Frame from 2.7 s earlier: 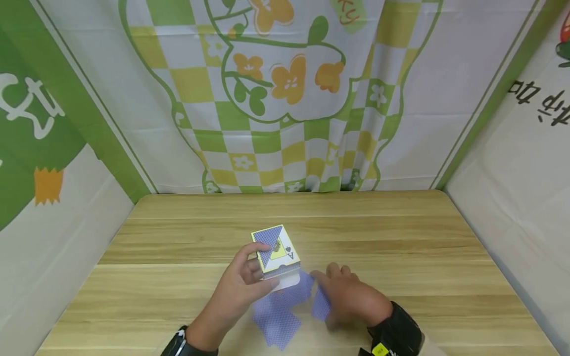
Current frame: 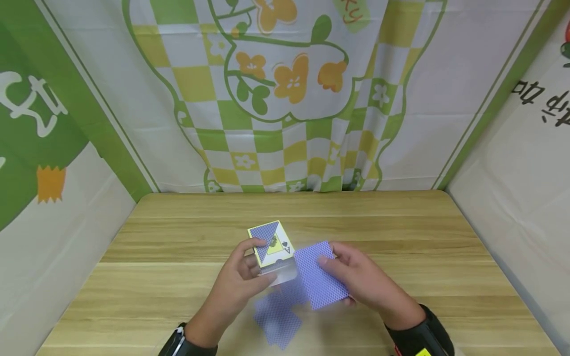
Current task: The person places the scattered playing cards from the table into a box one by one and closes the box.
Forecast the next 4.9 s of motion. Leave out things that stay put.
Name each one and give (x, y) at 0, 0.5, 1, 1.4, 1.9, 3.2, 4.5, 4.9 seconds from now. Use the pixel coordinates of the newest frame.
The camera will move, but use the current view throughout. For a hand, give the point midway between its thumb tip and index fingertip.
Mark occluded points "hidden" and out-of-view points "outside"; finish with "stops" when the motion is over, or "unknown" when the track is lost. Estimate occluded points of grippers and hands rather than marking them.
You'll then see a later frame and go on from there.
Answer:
blue-backed playing card: (322, 275) (297, 296) (291, 298) (291, 291) (287, 285) (287, 276) hidden hidden
left hand: (263, 257) (262, 259) (263, 263) (263, 260) (261, 258) (271, 266) (264, 260) (263, 259)
right hand: (306, 256) (289, 287) (287, 289) (288, 285) (286, 286) (293, 260) (301, 258) (281, 275)

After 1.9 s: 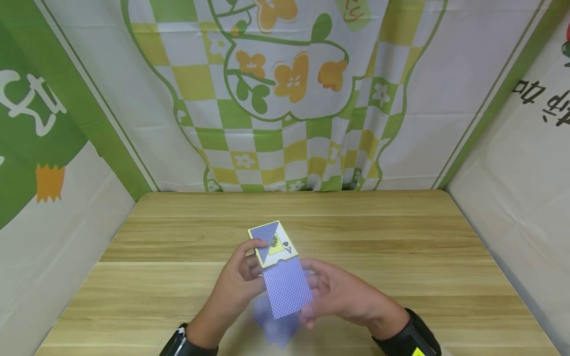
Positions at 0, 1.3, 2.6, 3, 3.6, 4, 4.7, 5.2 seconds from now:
playing card box: (273, 245) (281, 255) (268, 248) stops
blue-backed playing card: hidden hidden hidden hidden (282, 307) (283, 310) (280, 325) (293, 325)
overlapping blue-backed playing cards: (278, 326) (278, 326) (278, 326) (278, 326) (290, 343) stops
left hand: (260, 258) (271, 266) (263, 259) stops
right hand: (286, 286) (293, 260) (300, 258) (281, 274) (283, 303) (283, 307) (273, 321) (281, 320)

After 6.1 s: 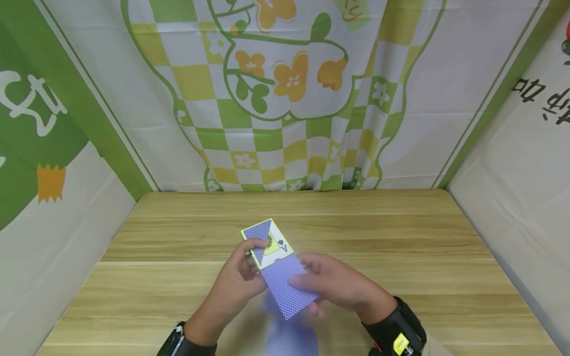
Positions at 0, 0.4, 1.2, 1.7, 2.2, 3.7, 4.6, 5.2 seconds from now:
blue-backed playing card: (290, 286) (281, 278) (280, 272) hidden hidden hidden hidden hidden
blue-backed playing card: (283, 302) (283, 302) (283, 302) (283, 302) (283, 302) (283, 300) (297, 297) (297, 291)
blue-backed playing card: hidden hidden hidden hidden hidden (278, 302) (289, 300) (289, 294)
overlapping blue-backed playing cards: (292, 340) (292, 340) (292, 340) (292, 340) (292, 340) (295, 339) (309, 337) (309, 337)
right hand: (280, 275) (279, 276) (288, 264) (287, 266) (284, 275) (281, 298) (302, 296) (298, 292)

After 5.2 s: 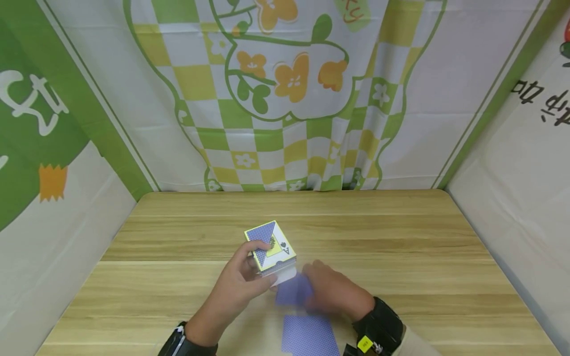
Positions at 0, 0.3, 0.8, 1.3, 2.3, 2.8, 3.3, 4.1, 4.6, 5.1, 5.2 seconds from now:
playing card box: (271, 249) (271, 249) (269, 248) (266, 246) (263, 242) (261, 239) (256, 238) (274, 251) (270, 248) (263, 245) (264, 245)
blue-backed playing card: (297, 290) (304, 276) (310, 248) (315, 238) (281, 289) (285, 278) (283, 272) (281, 272) hidden hidden hidden
blue-backed playing card: (289, 294) (292, 285) (295, 281) stops
left hand: (267, 260) (266, 260) (264, 259) (263, 257) (258, 253) (256, 255) (254, 253) (270, 264) (266, 261) (259, 256) (259, 256)
right hand: (298, 291) (300, 276) (306, 251) (308, 240) (285, 294) (286, 281) (283, 271) (288, 264) (289, 263) (295, 265) (295, 267)

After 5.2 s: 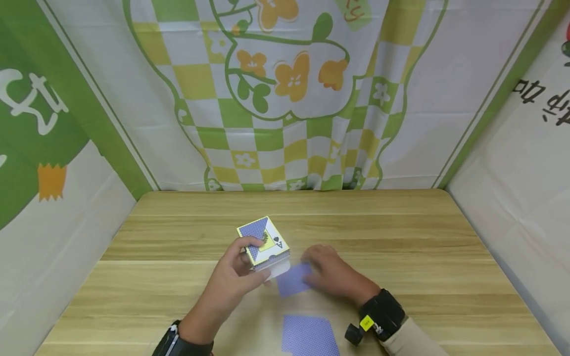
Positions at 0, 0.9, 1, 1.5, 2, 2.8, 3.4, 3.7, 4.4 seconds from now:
blue-backed playing card: (295, 280) (293, 290) (294, 293) (296, 297) (296, 296) (310, 257) (307, 253) (301, 256) (279, 282)
right hand: (295, 267) (288, 287) (287, 289) (289, 292) (291, 292) (303, 257) (299, 249) (293, 257) (279, 288)

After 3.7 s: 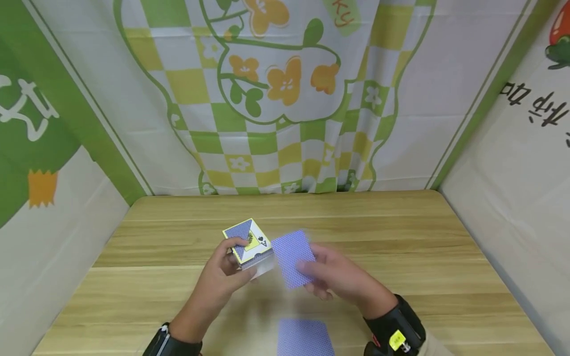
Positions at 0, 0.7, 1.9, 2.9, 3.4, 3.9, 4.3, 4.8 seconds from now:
playing card box: (248, 245) (251, 244) (263, 249) (263, 252) stops
blue-backed playing card: (295, 259) (273, 285) (274, 272) hidden hidden hidden hidden hidden
overlapping blue-backed playing cards: (305, 338) (305, 338) (305, 338) (305, 338) (305, 338) (303, 338) (296, 338) (290, 343)
left hand: (245, 255) (245, 257) (255, 264) stops
right hand: (287, 260) (273, 292) (280, 276) (287, 270) (292, 318) (296, 326) (292, 331) (284, 340)

